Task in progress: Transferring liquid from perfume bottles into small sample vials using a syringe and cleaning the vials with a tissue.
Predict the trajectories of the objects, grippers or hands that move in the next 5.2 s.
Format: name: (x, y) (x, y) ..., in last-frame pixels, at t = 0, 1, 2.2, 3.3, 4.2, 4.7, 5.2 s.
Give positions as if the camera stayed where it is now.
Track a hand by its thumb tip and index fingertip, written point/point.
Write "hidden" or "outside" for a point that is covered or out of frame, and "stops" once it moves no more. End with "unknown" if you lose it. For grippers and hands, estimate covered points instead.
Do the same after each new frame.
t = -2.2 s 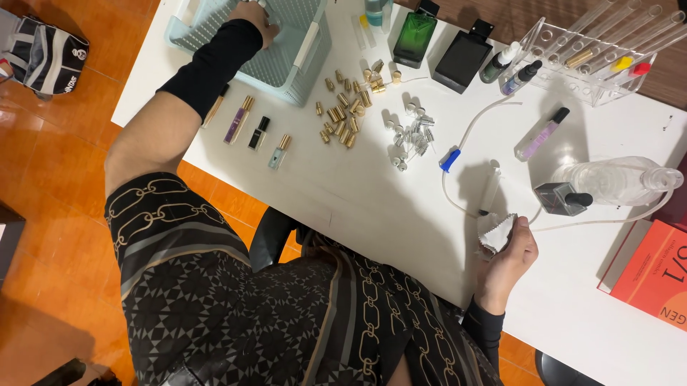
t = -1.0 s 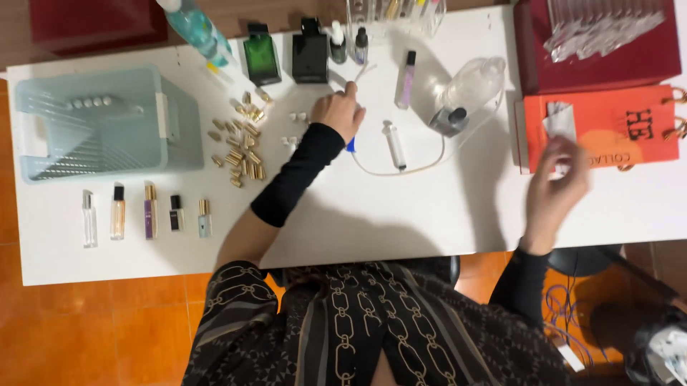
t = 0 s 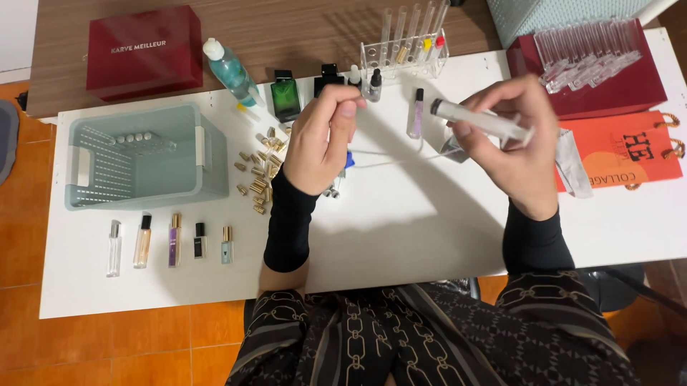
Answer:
plastic syringe: (481, 121) (423, 120) (418, 133) (578, 71) (448, 103) (376, 109) (394, 130)
clear tube with blue clamp: (352, 160) (358, 162) (333, 146) (389, 108) (322, 120) (290, 121) (321, 109)
left hand: (351, 104)/(359, 106) (362, 111)/(361, 102) (345, 107)/(357, 112) (377, 116)/(392, 123) (392, 138)/(408, 100) (332, 108)/(369, 103) (340, 102)/(380, 114)
right hand: (456, 126)/(481, 115) (409, 128)/(409, 103) (397, 141)/(403, 118) (554, 81)/(562, 63) (440, 114)/(460, 81) (379, 145)/(399, 136) (395, 175)/(406, 176)

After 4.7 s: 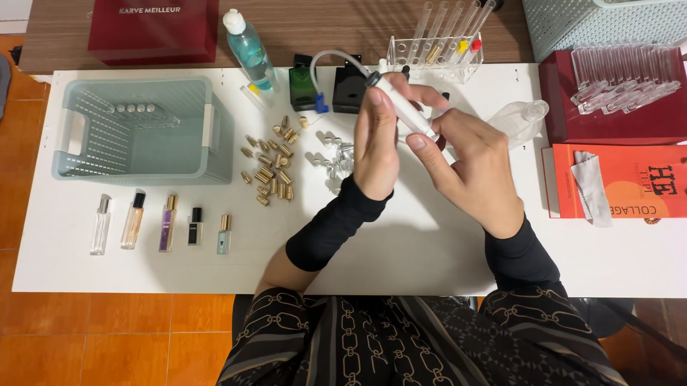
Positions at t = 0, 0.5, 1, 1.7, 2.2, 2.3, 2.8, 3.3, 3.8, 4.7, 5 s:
plastic syringe: (403, 106) (409, 133) (423, 147) (431, 154) (438, 151) (445, 147) (592, 156) (579, 125) (599, 98) (569, 100) (568, 100)
clear tube with blue clamp: (321, 104) (351, 97) (359, 92) (367, 93) (370, 94) (376, 93) (483, 92) (428, 218) (412, 214) stops
left hand: (374, 93)/(410, 94) (378, 90)/(417, 109) (397, 97)/(431, 122) (405, 96)/(437, 123) (408, 97)/(448, 109) (410, 93)/(451, 112) (444, 150)/(490, 153) (459, 148)/(470, 121) (455, 135)/(455, 127) stops
right hand: (412, 140)/(433, 134) (421, 175)/(431, 178) (435, 207)/(446, 214) (440, 209)/(447, 215) (449, 209)/(459, 211) (452, 212)/(469, 205) (602, 212)/(569, 144) (625, 136)/(654, 112) outside/(586, 133) outside/(582, 115) (683, 81)/(583, 118)

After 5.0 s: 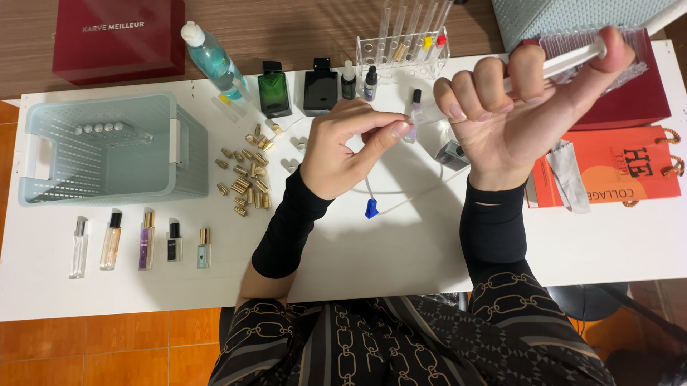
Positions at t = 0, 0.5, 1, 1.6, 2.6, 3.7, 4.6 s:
plastic syringe: (515, 80) (520, 91) (536, 114) (492, 147) (387, 139) (393, 122) (608, 87)
clear tube with blue clamp: (371, 208) (370, 216) (366, 230) (344, 157) (338, 118) (345, 118) (409, 180)
left hand: (402, 130)/(406, 122) (404, 139)/(410, 134) (410, 154)/(420, 154) (310, 90)/(319, 94) (322, 102)/(323, 75) (340, 114)/(342, 105) (399, 153)/(413, 139)
right hand: (624, 52)/(530, 98) (633, 67)/(529, 99) (666, 88)/(542, 126) (460, 164)/(451, 137) (371, 148)/(358, 131) (357, 127)/(362, 113) (598, 84)/(591, 82)

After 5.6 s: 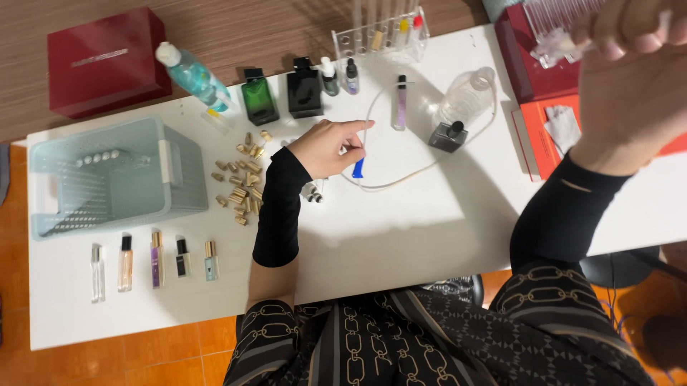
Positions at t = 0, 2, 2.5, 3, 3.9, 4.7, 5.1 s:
plastic syringe: (580, 41) hidden (652, 4) (586, 54) (458, 66) (459, 35) (437, 46)
clear tube with blue clamp: (359, 168) (342, 168) stops
clear glass sample vial: hidden hidden (621, 16) (528, 54) (345, 112) (361, 119) (369, 127)
left hand: (359, 152)/(373, 125) (94, 186)/(199, 139) (142, 139)/(221, 124) (346, 132)/(340, 96) (350, 134)/(334, 88) (367, 141)/(361, 104) (371, 145)/(368, 111)

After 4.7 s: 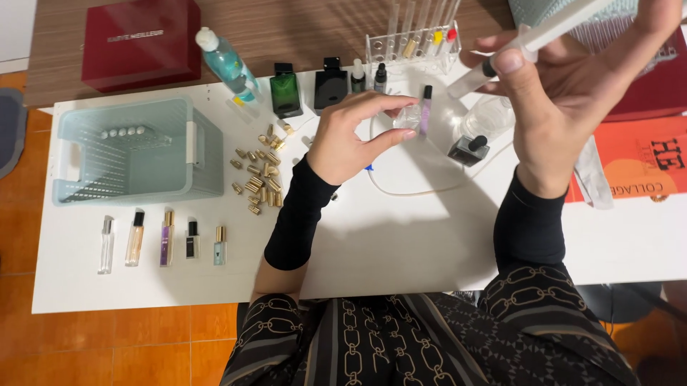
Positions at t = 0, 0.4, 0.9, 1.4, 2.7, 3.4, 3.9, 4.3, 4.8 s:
plastic syringe: (521, 48) (494, 57) (485, 61) (479, 67) (468, 87) (564, 85) (583, 86) (576, 81) (548, 89)
clear glass sample vial: (406, 118) (420, 113) (413, 117) (408, 118) (440, 103) (417, 117) (388, 153) (372, 169) (372, 169)
left hand: (411, 137)/(413, 101) (415, 142)/(419, 108) (417, 144)/(418, 109) (416, 145)/(417, 112) (413, 145)/(412, 117) (396, 143)/(393, 124) (387, 167)/(385, 154) (362, 140)/(352, 119) (367, 129)/(368, 98)
right hand: (503, 52)/outside (498, 48)/outside (485, 56)/outside (487, 71)/(558, 20) (477, 79)/(512, 68) (590, 85)/(629, 43) (629, 83)/(600, 68) (604, 75)/(634, 44) (573, 76)/(609, 50)

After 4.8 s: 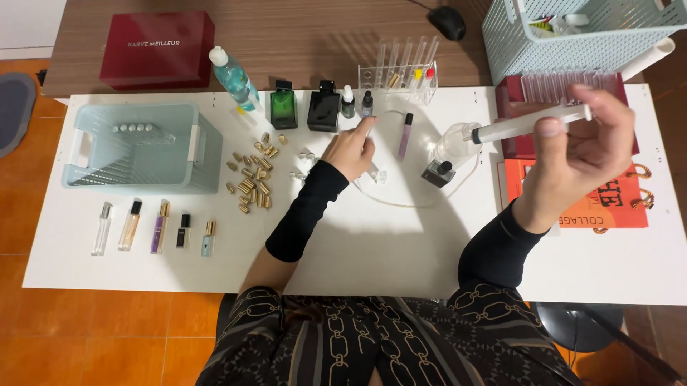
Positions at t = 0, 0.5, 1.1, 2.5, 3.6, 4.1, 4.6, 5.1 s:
plastic syringe: (528, 123) (472, 150) (430, 153) (411, 155) (504, 159) (538, 161) (541, 156) (577, 167)
clear tube with blue clamp: (357, 187) (213, 251) (245, 189) (279, 183) (318, 169) (357, 162) (360, 153) (407, 148)
left hand: (367, 146)/(370, 118) (348, 149)/(360, 132) (354, 146)/(356, 137) (355, 143)/(356, 129) (371, 155)/(379, 141) (375, 151)/(389, 170) (380, 156)/(396, 149) (392, 186)/(402, 156)
right hand: (549, 114)/(579, 96) (482, 146)/(513, 143) (420, 160)/(432, 141) (399, 157)/(409, 145) (497, 154)/(506, 153) (537, 166)/(546, 153) (540, 158)/(548, 149) (584, 181)/(589, 157)

